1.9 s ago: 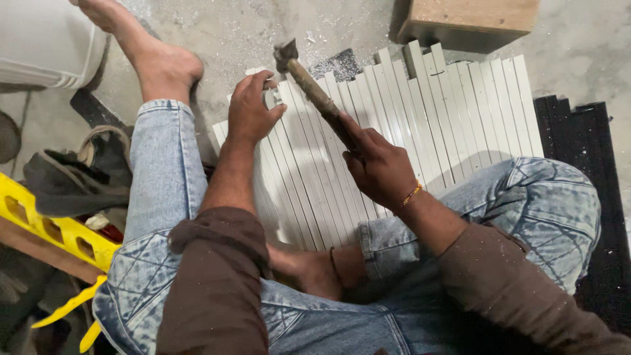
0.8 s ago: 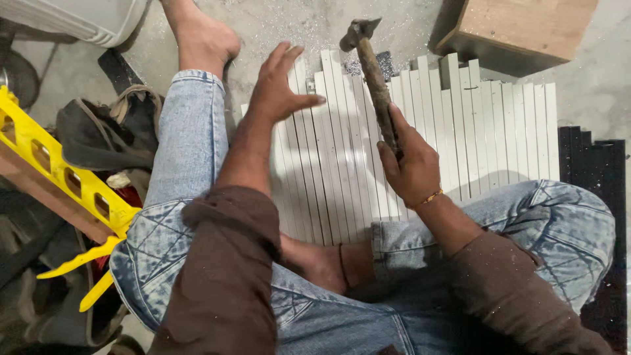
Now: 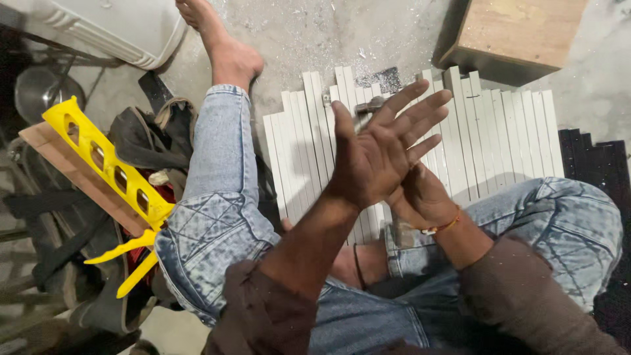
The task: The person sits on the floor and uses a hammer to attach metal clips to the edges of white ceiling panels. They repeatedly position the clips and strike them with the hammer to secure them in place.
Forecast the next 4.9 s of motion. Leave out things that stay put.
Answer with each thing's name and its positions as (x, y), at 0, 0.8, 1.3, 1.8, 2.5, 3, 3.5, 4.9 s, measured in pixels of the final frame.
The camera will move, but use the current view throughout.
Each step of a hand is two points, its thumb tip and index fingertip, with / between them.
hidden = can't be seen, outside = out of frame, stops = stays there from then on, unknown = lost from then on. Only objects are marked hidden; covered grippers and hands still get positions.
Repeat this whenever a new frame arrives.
wooden-handled hammer: (385, 163) (385, 163) (385, 163) (391, 158) (389, 158) (389, 158) (389, 156) (382, 120)
small metal clip: (326, 100) (326, 100) (326, 100) (326, 100) (328, 98) (316, 76) (334, 92) (335, 94)
left hand: (334, 106)/(423, 88) (388, 106)/(417, 104) (345, 112)/(318, 109) (347, 115)/(300, 63) (329, 113)/(325, 89) (327, 89)/(316, 73) (335, 108)/(332, 84) (336, 108)/(330, 86)
right hand: (405, 168)/(381, 139) (399, 156)/(392, 141) (382, 165)/(406, 147) (377, 174)/(399, 153) (378, 175)/(399, 153) (378, 174)/(398, 154) (378, 174)/(396, 152) (386, 155)/(396, 112)

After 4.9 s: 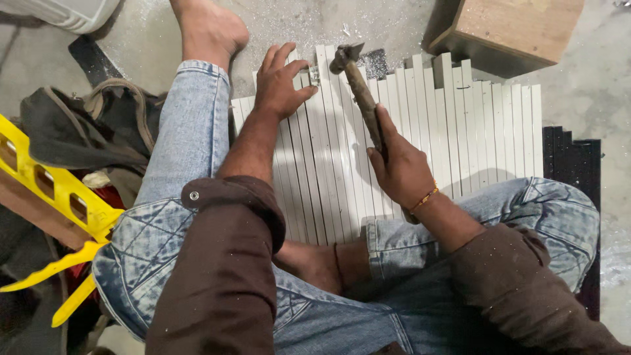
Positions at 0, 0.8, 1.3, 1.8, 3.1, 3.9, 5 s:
wooden-handled hammer: (371, 116) (375, 99) (398, 98) (394, 100) (362, 82) (398, 87) (389, 88)
small metal clip: (314, 76) (316, 76) (304, 47) (321, 56) (319, 58) (328, 52) (328, 58)
left hand: (313, 92)/(307, 66) (315, 90)/(309, 64) (314, 67)/(299, 45) (321, 70)/(311, 43) (319, 73)/(311, 46) (325, 64)/(318, 36) (334, 72)/(335, 41)
right hand: (370, 152)/(384, 104) (375, 143)/(388, 99) (387, 133)/(415, 87) (382, 135)/(411, 90) (369, 129)/(376, 86) (388, 127)/(416, 80) (380, 132)/(405, 84)

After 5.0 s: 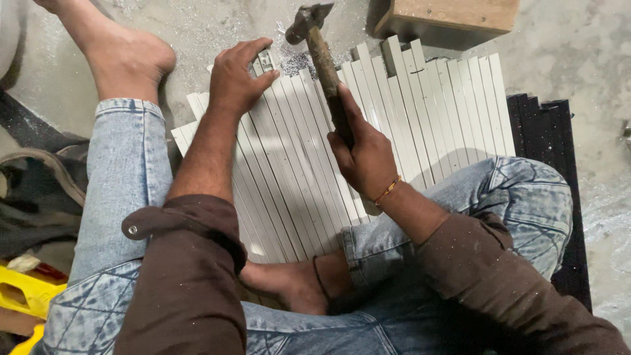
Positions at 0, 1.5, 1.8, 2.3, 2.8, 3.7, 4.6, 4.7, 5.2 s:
wooden-handled hammer: (331, 91) (372, 91) (378, 95) (380, 96) (373, 93) (326, 117) (402, 40) stops
small metal clip: (265, 61) (264, 60) (237, 30) (283, 85) (281, 88) (287, 84) (291, 74) (293, 82) (292, 87)
left hand: (277, 75)/(270, 41) (278, 73)/(263, 40) (263, 48)/(240, 18) (292, 100)/(283, 68) (290, 103)/(284, 71) (294, 97)/(283, 66) (301, 87)/(290, 56) (302, 93)/(292, 64) (301, 100)/(293, 71)
right hand: (333, 137)/(346, 83) (362, 135)/(391, 78) (364, 132)/(398, 75) (364, 133)/(399, 74) (358, 140)/(392, 80) (340, 171)/(344, 128) (416, 92)/(427, 30) (414, 91)/(427, 30) (409, 97)/(428, 30)

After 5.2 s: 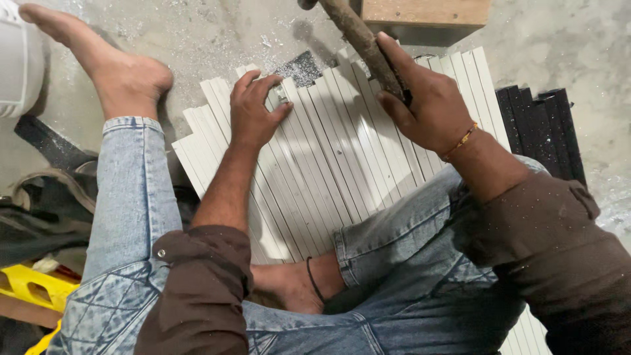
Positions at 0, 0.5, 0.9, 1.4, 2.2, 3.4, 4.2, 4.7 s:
wooden-handled hammer: (367, 47) (346, 58) (330, 96) (324, 101) (348, 66) (336, 89) (351, 64) (357, 52)
left hand: (290, 107)/(280, 80) (288, 110)/(278, 82) (290, 108)/(276, 79) (293, 103)/(279, 77) (299, 98)/(286, 69) (296, 101)/(277, 74) (299, 100)/(287, 72) (298, 99)/(284, 71)
right hand: (382, 98)/(387, 33) (374, 108)/(377, 67) (356, 125)/(372, 109) (347, 122)/(361, 106) (362, 102)/(376, 87) (355, 117)/(373, 107) (363, 101)/(377, 86) (369, 88)/(385, 75)

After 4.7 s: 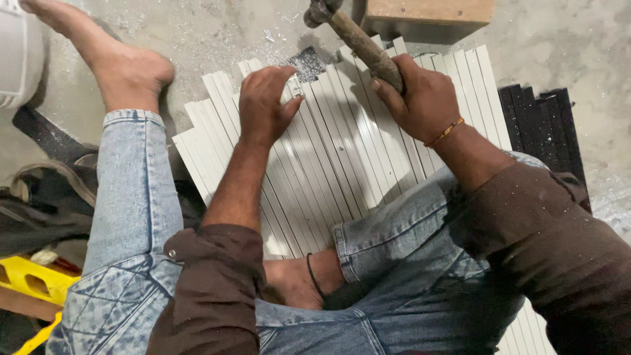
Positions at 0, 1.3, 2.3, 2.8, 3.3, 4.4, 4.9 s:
wooden-handled hammer: (363, 47) (354, 58) (355, 97) (372, 64) (380, 56) (371, 57) (360, 71)
small metal clip: (294, 87) (305, 96) (304, 94) (307, 93) (304, 90) (313, 94) (312, 94)
left hand: (301, 95)/(288, 67) (312, 110)/(303, 83) (316, 105)/(306, 78) (316, 109)/(302, 68) (313, 102)/(305, 72) (317, 109)/(310, 81) (317, 109)/(310, 81)
right hand: (374, 84)/(389, 72) (363, 92)/(382, 81) (380, 118)/(391, 97) (386, 96)/(401, 79) (388, 90)/(405, 73) (383, 89)/(397, 76) (378, 101)/(397, 89)

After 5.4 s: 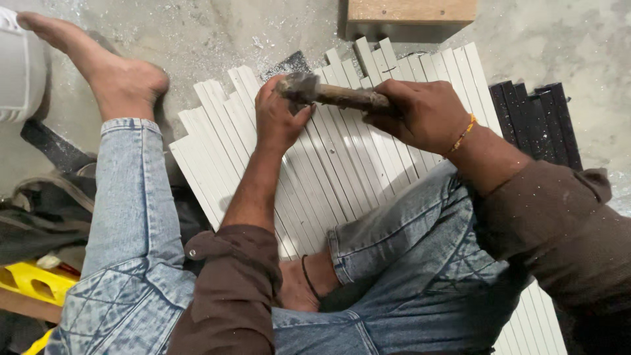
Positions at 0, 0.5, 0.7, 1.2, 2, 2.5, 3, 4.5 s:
wooden-handled hammer: (350, 98) (366, 64) (367, 59) (371, 56) (373, 53) (374, 54) (374, 54) (393, 46)
small metal clip: (305, 95) (306, 94) (306, 94) (306, 94) (306, 73) (317, 83) stops
left hand: (312, 106)/(300, 82) (322, 113)/(292, 63) (284, 80)/(262, 53) (312, 113)/(294, 78) (313, 89)/(296, 61) (324, 99)/(307, 68) stops
right hand: (370, 122)/(383, 101) (380, 94)/(395, 75) (380, 89)/(395, 71) (383, 88)/(401, 73) (383, 86)/(400, 72) (382, 86)/(399, 71) (384, 86)/(400, 71) (392, 75)/(412, 59)

